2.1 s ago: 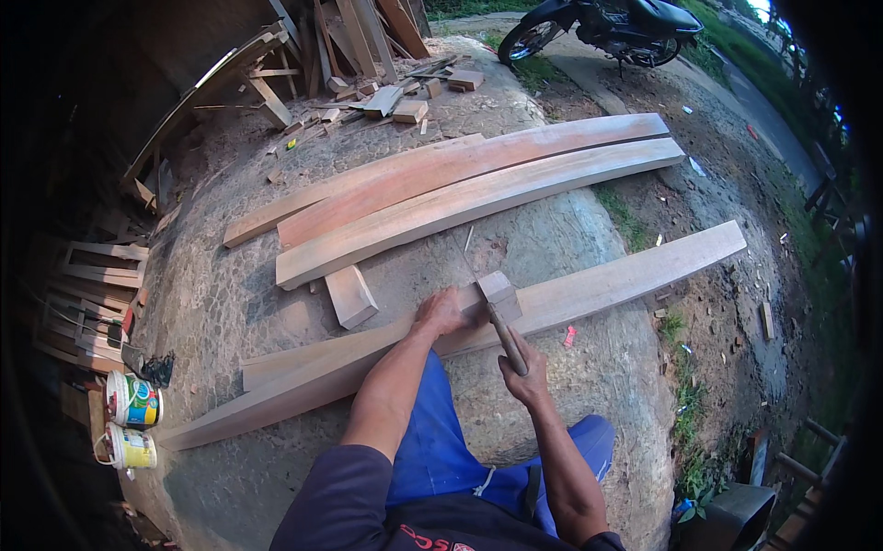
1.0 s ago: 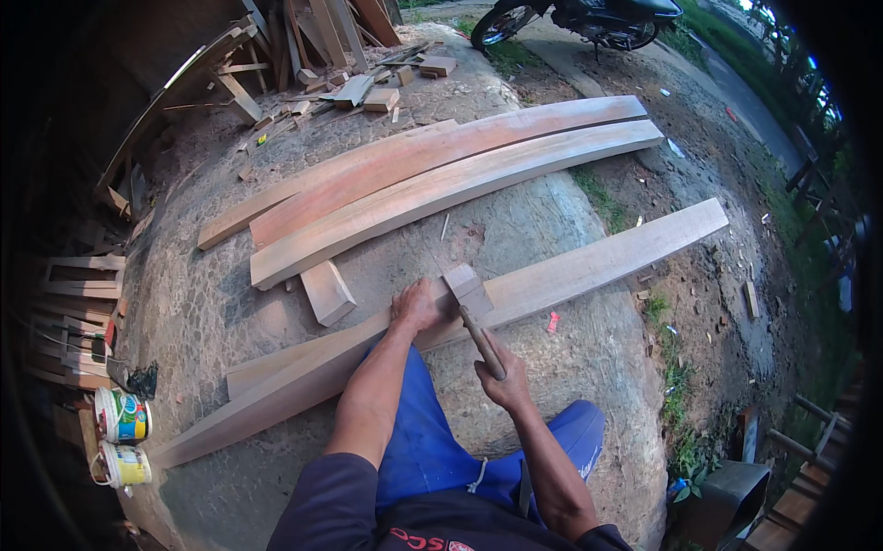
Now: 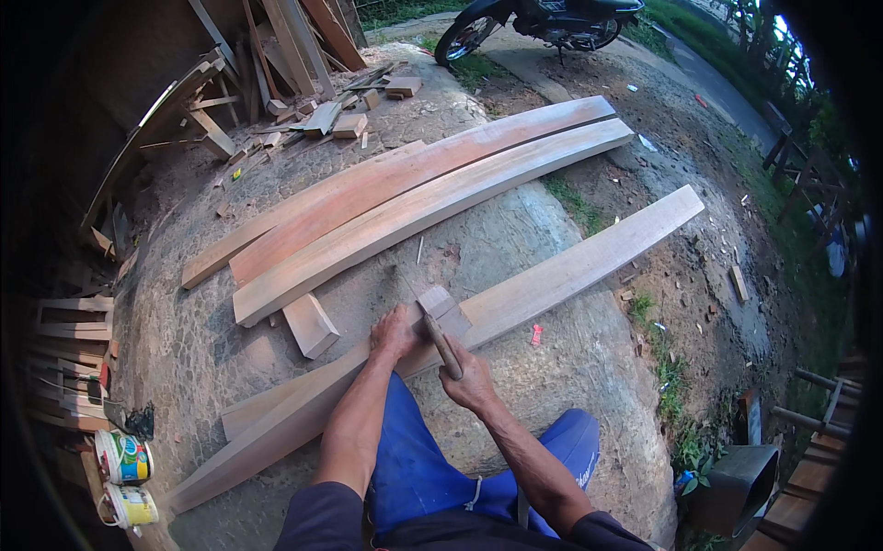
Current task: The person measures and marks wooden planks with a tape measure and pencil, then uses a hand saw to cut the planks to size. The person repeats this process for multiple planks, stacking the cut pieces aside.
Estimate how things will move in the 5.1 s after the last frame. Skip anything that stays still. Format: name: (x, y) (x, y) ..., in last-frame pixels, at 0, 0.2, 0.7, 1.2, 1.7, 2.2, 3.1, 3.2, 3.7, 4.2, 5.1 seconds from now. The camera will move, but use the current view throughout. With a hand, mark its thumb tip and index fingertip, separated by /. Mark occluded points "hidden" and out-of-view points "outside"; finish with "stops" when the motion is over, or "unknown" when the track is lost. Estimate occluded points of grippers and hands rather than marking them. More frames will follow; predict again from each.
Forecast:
hand saw: (432, 328) (500, 417) (476, 381) (440, 324) (439, 344) (430, 335) (486, 414) (450, 352) (460, 367) (477, 403) (425, 342)
left hand: (424, 336)/(404, 313) (425, 339)/(405, 315) (426, 337)/(406, 313) (431, 336)/(408, 313) (421, 343)/(399, 317) (421, 343)/(400, 321) (420, 344)/(397, 319) (420, 343)/(397, 319) (420, 343)/(396, 320) (418, 345)/(394, 319) (407, 344)/(382, 320)
right hand: (454, 376)/(457, 341) (523, 480)/(527, 441) (510, 449)/(511, 412) (464, 373)/(466, 340) (460, 393)/(463, 358) (459, 387)/(459, 354) (520, 470)/(521, 435) (482, 409)/(482, 375) (494, 427)/(491, 393) (510, 460)/(513, 421) (451, 391)/(452, 358)

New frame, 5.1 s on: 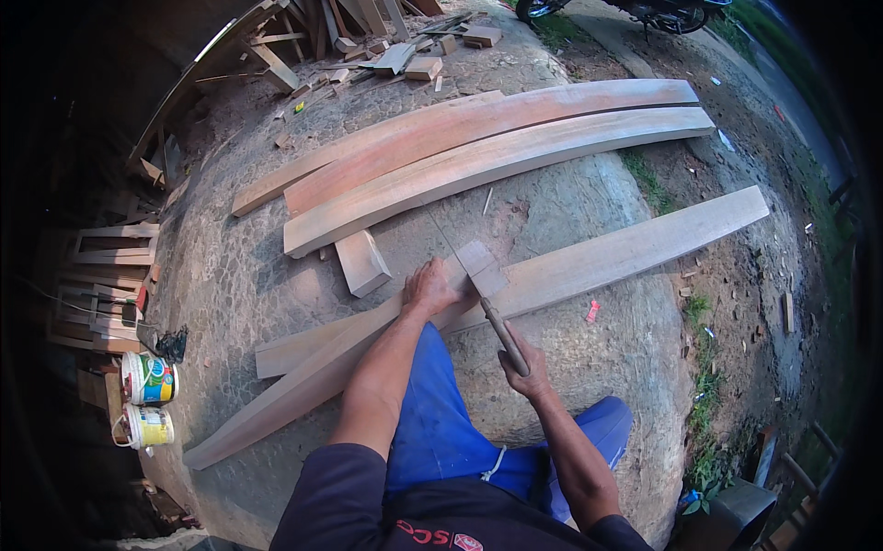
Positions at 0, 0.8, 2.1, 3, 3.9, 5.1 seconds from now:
hand saw: (481, 298) (522, 362) (539, 400) (509, 294) (500, 304) (495, 334)
long wooden beam with marked end: (331, 366) (332, 368) (335, 382) (312, 380) (313, 387) (331, 395)
left hand: (460, 296)/(439, 267) (464, 297)/(440, 268) (446, 323)/(446, 288) (425, 303)/(420, 269) (446, 299)/(433, 256) (459, 289)/(444, 292)
right hand: (498, 354)/(506, 320) (538, 429)/(546, 387) (561, 481)/(577, 451) (534, 414)/(561, 379) (526, 391)/(544, 355) (524, 405)/(535, 367)

